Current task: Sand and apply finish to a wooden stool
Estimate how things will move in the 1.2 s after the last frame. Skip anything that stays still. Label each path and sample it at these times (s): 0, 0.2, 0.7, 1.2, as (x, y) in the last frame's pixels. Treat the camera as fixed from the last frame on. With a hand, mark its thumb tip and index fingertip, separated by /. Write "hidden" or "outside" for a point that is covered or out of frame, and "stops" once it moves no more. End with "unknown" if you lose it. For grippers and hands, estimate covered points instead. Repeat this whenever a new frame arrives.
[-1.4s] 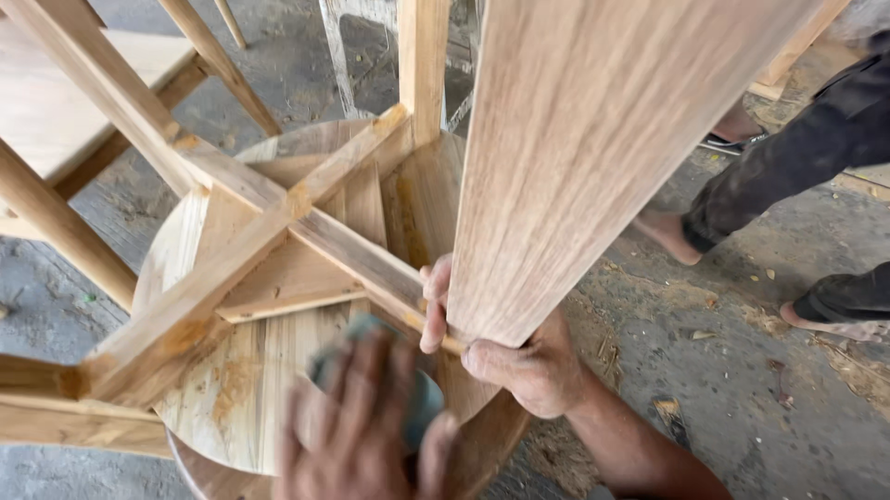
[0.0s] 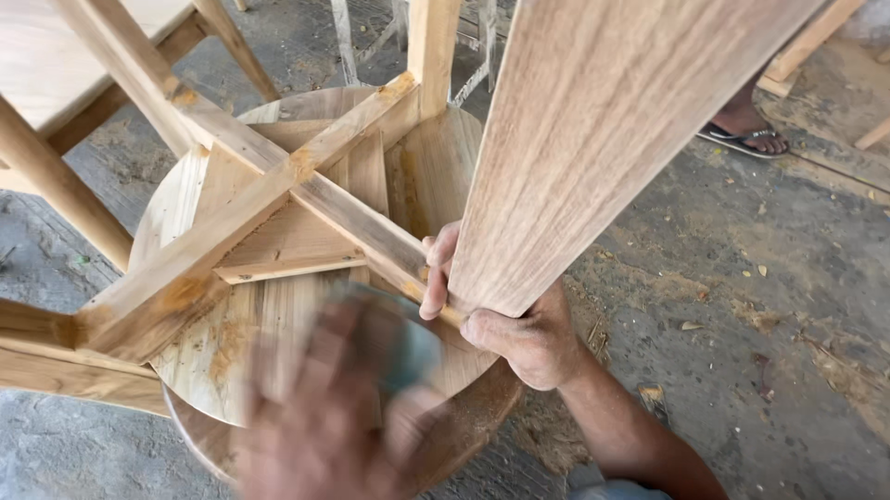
blue-green sandpaper piece: (385, 342) (424, 372) (402, 343) (377, 312)
left hand: (458, 419)/(405, 323) (432, 407)/(404, 328) unknown
right hand: (462, 340)/(434, 278) (466, 338)/(435, 277) (463, 344)/(425, 285) (460, 337)/(438, 314)

